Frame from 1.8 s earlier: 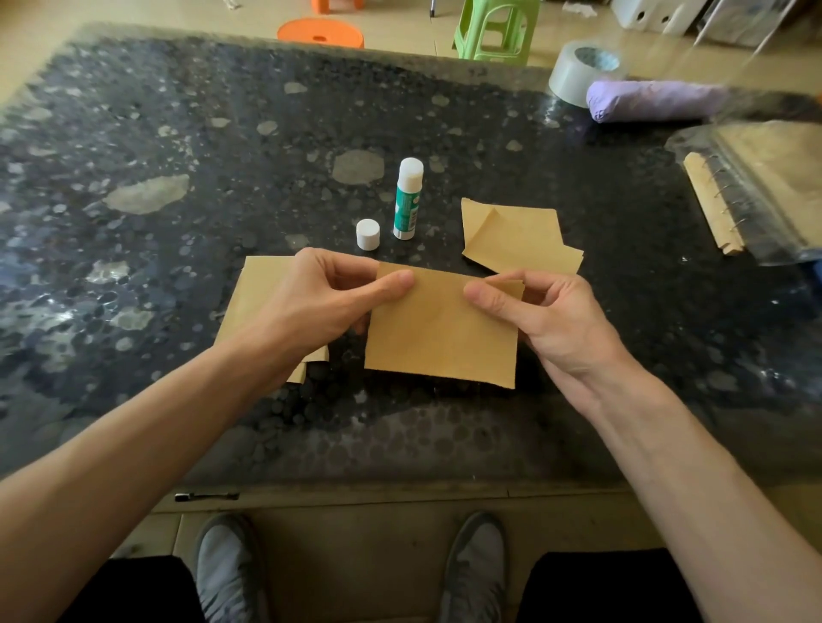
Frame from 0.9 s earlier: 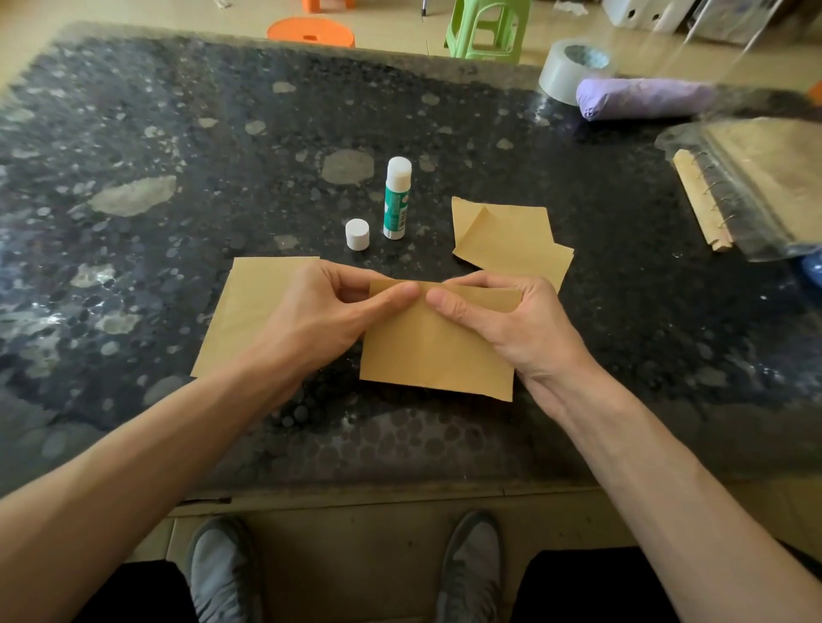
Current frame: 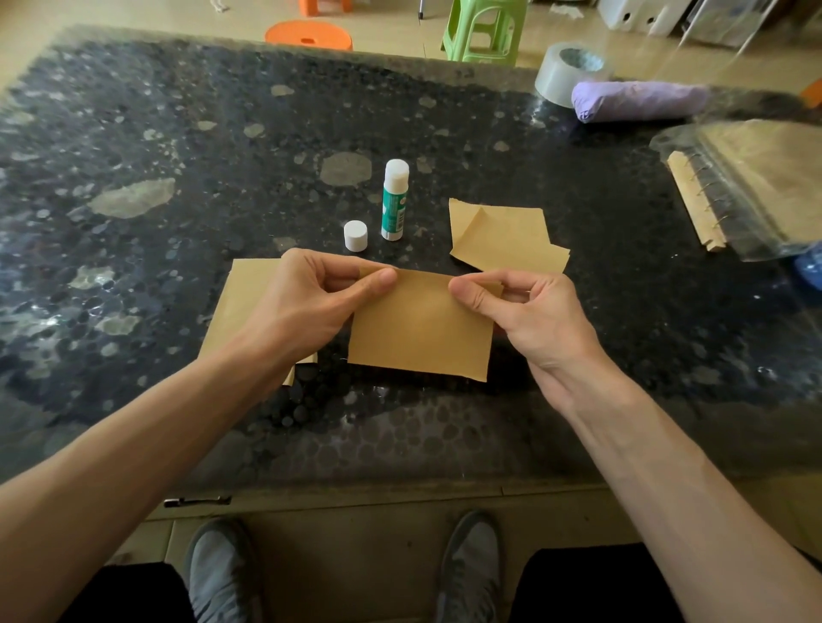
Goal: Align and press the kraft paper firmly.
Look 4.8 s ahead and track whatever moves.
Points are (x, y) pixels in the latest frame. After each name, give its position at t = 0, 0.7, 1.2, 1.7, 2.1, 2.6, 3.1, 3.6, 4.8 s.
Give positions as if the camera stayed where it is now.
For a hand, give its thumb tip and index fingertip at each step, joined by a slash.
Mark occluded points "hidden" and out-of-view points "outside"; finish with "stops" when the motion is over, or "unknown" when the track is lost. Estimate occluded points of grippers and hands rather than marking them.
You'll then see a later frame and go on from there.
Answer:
kraft paper piece: (423, 322) (415, 316) (414, 313) (417, 313) (425, 318) (437, 314) (437, 307) (434, 302) (430, 293)
left hand: (391, 272)/(399, 268) (386, 265)/(392, 261) (380, 258)/(388, 256) (407, 284)/(405, 284) (408, 286)/(409, 291) (408, 290)/(412, 286) (405, 296)/(411, 294) (394, 283)/(403, 285) (389, 273)/(397, 278)
right hand: (453, 278)/(455, 279) (465, 278)/(467, 281) (463, 282)/(464, 278) (446, 286)/(449, 281) (437, 289)/(442, 288) (428, 303)/(444, 287) (427, 298)/(447, 286) (447, 278)/(456, 281) (448, 287)/(457, 276)

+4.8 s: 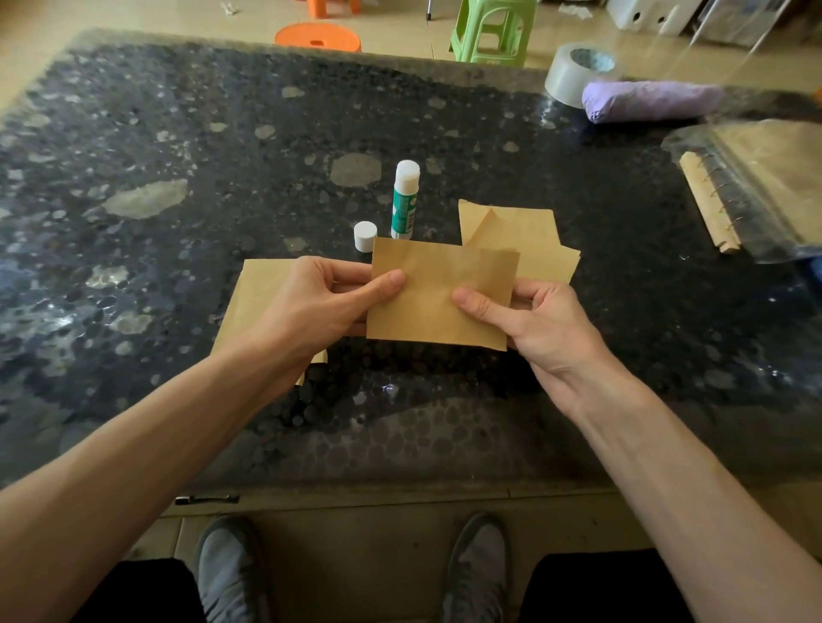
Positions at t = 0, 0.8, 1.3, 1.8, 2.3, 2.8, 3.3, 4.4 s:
kraft paper piece: (441, 294) (448, 295) (451, 287) (439, 286) (425, 272) (423, 275) (445, 261) (523, 245)
left hand: (400, 274)/(408, 279) (416, 299)/(421, 297) (420, 309)/(424, 305) (417, 317)/(415, 316) (411, 305)/(406, 305) (426, 303)/(419, 307) (413, 274)/(421, 295) (447, 258)/(462, 280)
right hand: (459, 288)/(468, 277) (447, 293)/(462, 279) (440, 305)/(449, 288) (439, 314)/(442, 298) (459, 302)/(454, 292) (451, 309)/(452, 293) (498, 274)/(503, 269) (526, 277)/(576, 255)

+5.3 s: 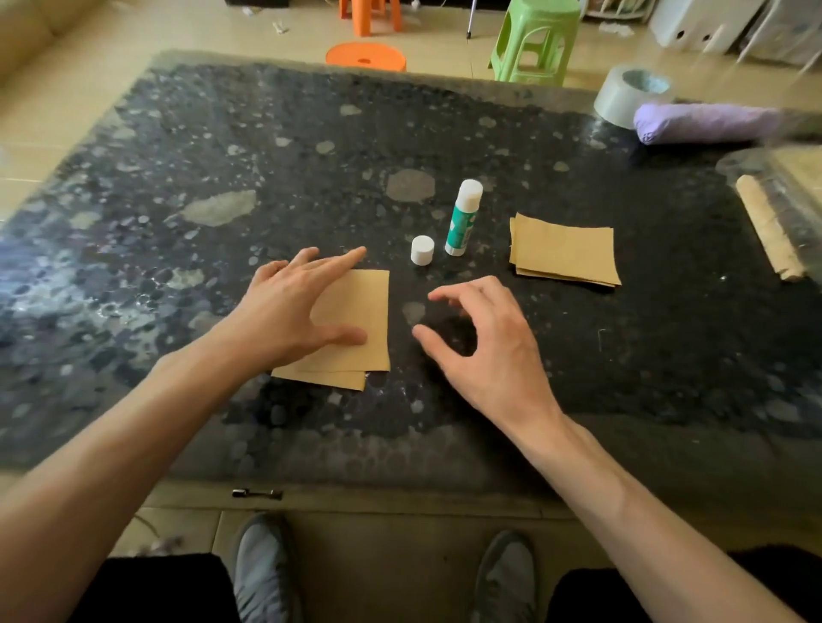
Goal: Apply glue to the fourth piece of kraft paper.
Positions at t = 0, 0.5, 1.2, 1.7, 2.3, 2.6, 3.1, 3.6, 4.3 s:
kraft paper piece: (344, 317) (383, 323) (476, 345) (494, 352) stops
green and white glue stick: (462, 218) (462, 218) (462, 218) (462, 218) (462, 218) (472, 209) (508, 294) (459, 325) (458, 331)
left hand: (367, 333)/(363, 243) (399, 315)/(402, 259) (431, 318)/(422, 284) (453, 375)/(453, 300) (458, 378)/(451, 317) (461, 374)/(450, 314) (461, 386)/(443, 318) (462, 384)/(439, 320) (463, 384)/(436, 312)
right hand: (420, 329)/(435, 296) (400, 361)/(431, 297) (513, 316)/(502, 311) (522, 319)/(519, 304) (448, 248)/(480, 216) (457, 220)/(474, 209) (496, 305)/(501, 279) (451, 345)/(450, 310) (450, 356)/(461, 318)

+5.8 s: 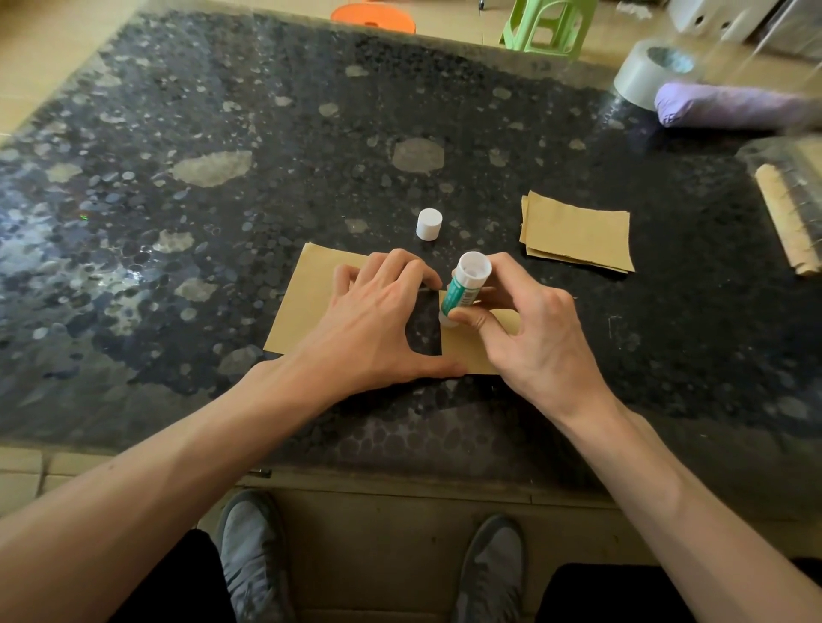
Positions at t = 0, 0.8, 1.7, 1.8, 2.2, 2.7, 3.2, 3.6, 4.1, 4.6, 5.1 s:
green and white glue stick: (462, 289) (460, 274) (460, 261) (476, 255) (489, 287) (480, 307) (481, 303) (477, 292) (476, 276) (474, 266) (498, 270)
right hand: (451, 308)/(466, 278) (454, 293)/(465, 264) (454, 279)/(464, 250) (467, 269)/(477, 244) (473, 304)/(482, 269) (458, 329)/(477, 297) (469, 323)/(471, 290) (462, 312)/(477, 285) (463, 295)/(476, 267) (464, 284)/(476, 257) (477, 288)/(493, 253)

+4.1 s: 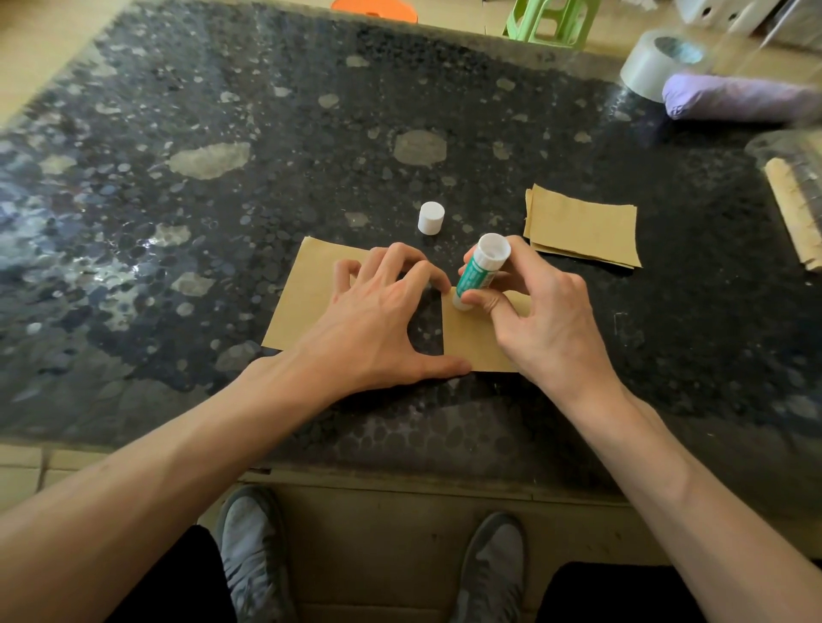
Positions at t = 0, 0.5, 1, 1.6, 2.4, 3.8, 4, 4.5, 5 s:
green and white glue stick: (479, 271) (477, 261) (501, 264) (488, 311) (493, 285) (535, 246) (520, 275) (512, 313) (511, 299)
right hand: (465, 290)/(479, 262) (467, 279)/(479, 252) (480, 283)/(497, 247) (474, 336)/(486, 300) (476, 309)/(491, 274) (513, 259)/(530, 229) (499, 290)/(512, 253) (502, 334)/(499, 300) (494, 320)/(507, 285)

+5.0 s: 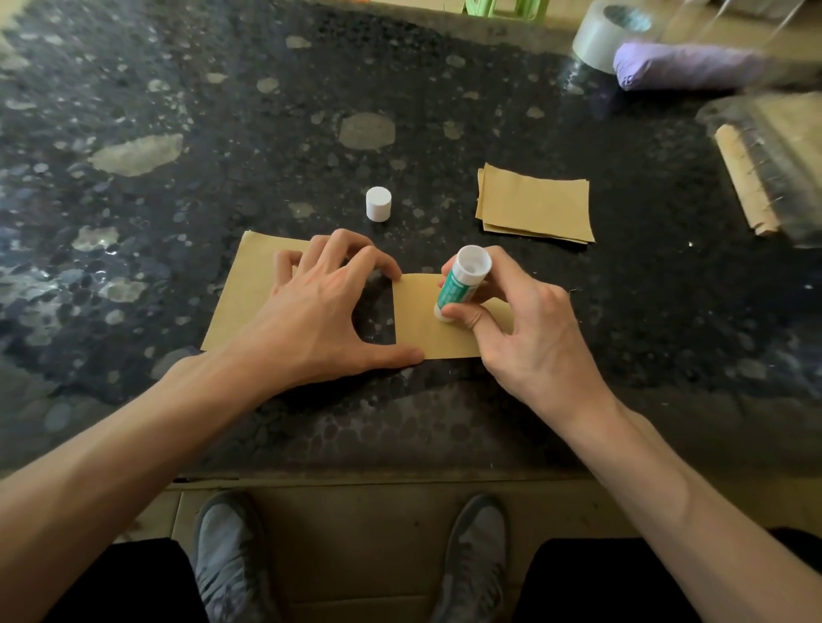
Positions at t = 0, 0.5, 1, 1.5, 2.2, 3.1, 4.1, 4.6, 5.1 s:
green and white glue stick: (460, 283) (460, 268) (458, 256) (456, 249) (460, 287) (466, 297) (442, 293) (424, 290) (414, 283)
right hand: (443, 305)/(456, 269) (444, 289)/(456, 253) (443, 276)/(458, 243) (444, 267)/(454, 236) (447, 314)/(449, 263) (443, 321)/(453, 278) (432, 316)/(427, 273) (414, 313)/(415, 274) (405, 304)/(410, 267)

